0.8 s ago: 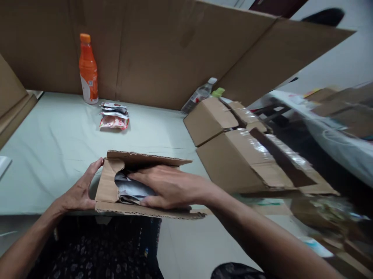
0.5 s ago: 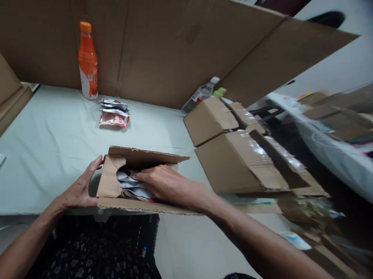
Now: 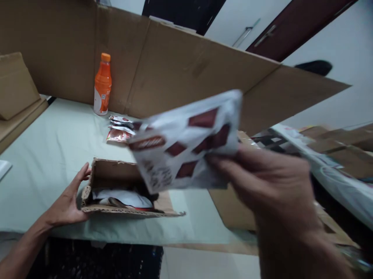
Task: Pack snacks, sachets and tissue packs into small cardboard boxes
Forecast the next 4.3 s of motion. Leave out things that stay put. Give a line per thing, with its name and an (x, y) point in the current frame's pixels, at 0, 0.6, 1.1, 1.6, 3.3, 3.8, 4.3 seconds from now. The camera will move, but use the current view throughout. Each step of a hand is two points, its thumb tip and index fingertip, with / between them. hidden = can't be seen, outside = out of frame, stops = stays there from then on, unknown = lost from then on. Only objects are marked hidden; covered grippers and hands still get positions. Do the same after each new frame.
small cardboard box: (125, 190) (126, 188) (127, 189) (125, 184) (72, 135) (60, 119) (45, 102)
small cardboard box: (236, 203) (236, 203) (236, 203) (236, 203) (236, 203) (236, 203) (252, 191)
white Super Meal sachet: (186, 145) (115, 126) (115, 126) (115, 126) hidden hidden hidden
white Super Meal sachet: (122, 198) (122, 198) (108, 192) (167, 76) (147, 129) stops
left hand: (94, 208)/(86, 164) (87, 209)/(77, 164) (89, 211)/(76, 166) (84, 206)/(75, 165) (50, 157)/(13, 127) unknown
right hand: (207, 156)/(198, 154) (134, 145)/(129, 149) (119, 198)/(123, 206) (168, 98)/(163, 102) (139, 153)/(136, 151) (180, 178)/(174, 173) (252, 168)/(257, 172)

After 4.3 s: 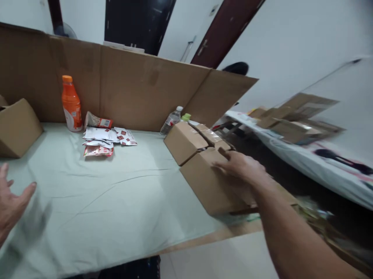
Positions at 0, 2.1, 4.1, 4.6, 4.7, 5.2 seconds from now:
small cardboard box: (213, 182) (87, 228) hidden outside stops
small cardboard box: (184, 143) (184, 143) (184, 143) (183, 145) (183, 144) (167, 165)
red snack packets: hidden (118, 116) (106, 136) stops
left hand: (39, 180)/(7, 160) (70, 256)/(58, 199) unknown
right hand: (213, 159)/(218, 162) (134, 120)/(129, 120) (216, 159)/(215, 155) (186, 139)/(193, 139) (187, 139)/(193, 140) (178, 164)/(174, 164)

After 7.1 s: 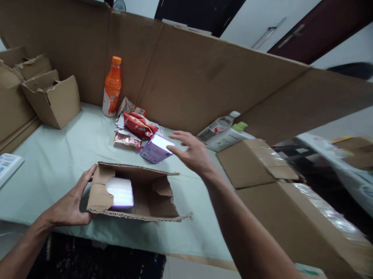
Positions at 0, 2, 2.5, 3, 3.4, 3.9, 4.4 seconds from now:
small cardboard box: (134, 194) (34, 114) (37, 116) stops
small cardboard box: (303, 225) (303, 225) (303, 225) (273, 223) (151, 226) (114, 187) (131, 183)
purple and white tissue pack: (157, 149) (162, 140) stops
purple and white tissue pack: (120, 194) (154, 164) (157, 159) (157, 159) (157, 159) (154, 155) (168, 156)
left hand: (91, 209)/(94, 165) (43, 135)/outside unknown
right hand: (165, 149)/(162, 142) (154, 174)/(167, 160) (250, 188)/(267, 183) (299, 230)/(299, 230) outside/(183, 272) (151, 170)/(152, 151) (172, 162)/(172, 148)

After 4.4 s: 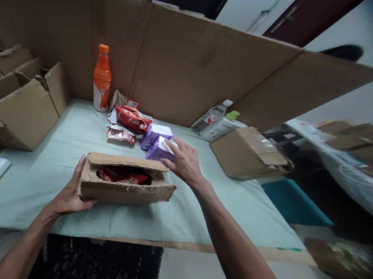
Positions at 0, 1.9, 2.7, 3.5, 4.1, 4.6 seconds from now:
small cardboard box: (125, 180) (121, 178) (111, 178) (66, 124) (72, 89) (71, 89)
silver and red snack pouches: (124, 177) (111, 177) (124, 124) (125, 147) stops
left hand: (95, 195)/(81, 154) (94, 200)/(83, 156) (79, 201)/(70, 162) (67, 149)/(24, 128) (87, 107)/(54, 100) (94, 162)/(84, 150)
right hand: (166, 156)/(165, 142) (141, 179)/(133, 188) (144, 125)/(139, 131) (151, 165)/(147, 162) (196, 188)/(190, 182) (269, 151)/(285, 149)

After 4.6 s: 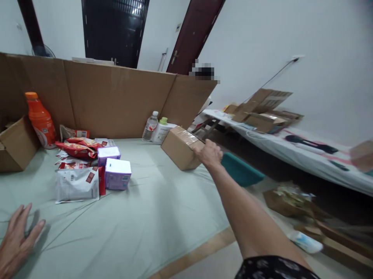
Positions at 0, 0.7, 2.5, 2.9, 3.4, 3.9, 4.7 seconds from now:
small cardboard box: (182, 148) (192, 180) (20, 269) outside outside stops
clear snack bag with red trim: hidden hidden (122, 211) (122, 212) (115, 207) (113, 203) (105, 202)
left hand: (42, 220)/(33, 206) (41, 225)/(32, 208) outside outside outside (58, 233)/(46, 203) (84, 224)/(65, 195)
right hand: (193, 148)/(201, 143) (221, 195)/(219, 192) (139, 207)/(129, 205) (142, 206)/(132, 202) (132, 200)/(123, 199) (128, 211)/(137, 184) (123, 210)/(133, 177)

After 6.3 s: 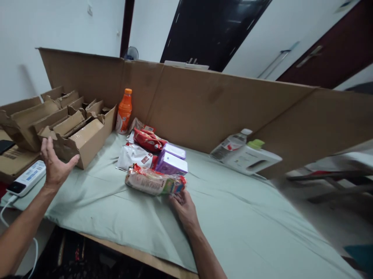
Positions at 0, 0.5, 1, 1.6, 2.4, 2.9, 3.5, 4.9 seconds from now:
small cardboard box: (79, 139) (76, 139) (79, 155) (88, 182) (144, 205) (143, 209) (139, 226) (145, 221)
clear snack bag with red trim: (155, 182) (156, 182) (154, 181) (149, 187) (194, 200) (194, 199) (167, 178) (130, 214)
left hand: (77, 154)/(51, 136) (82, 152)/(56, 134) (70, 161)/(42, 138) (60, 190)/(52, 154) (105, 198)/(120, 174) (99, 209)/(106, 221) (93, 215)/(104, 213) (102, 226)/(111, 231)
right hand: (169, 194)/(174, 184) (170, 195)/(174, 186) (177, 194)/(181, 185) (163, 185)/(160, 189) (206, 207)/(200, 200) (215, 206)/(203, 203) (189, 195)/(185, 209) (146, 228)/(135, 215)

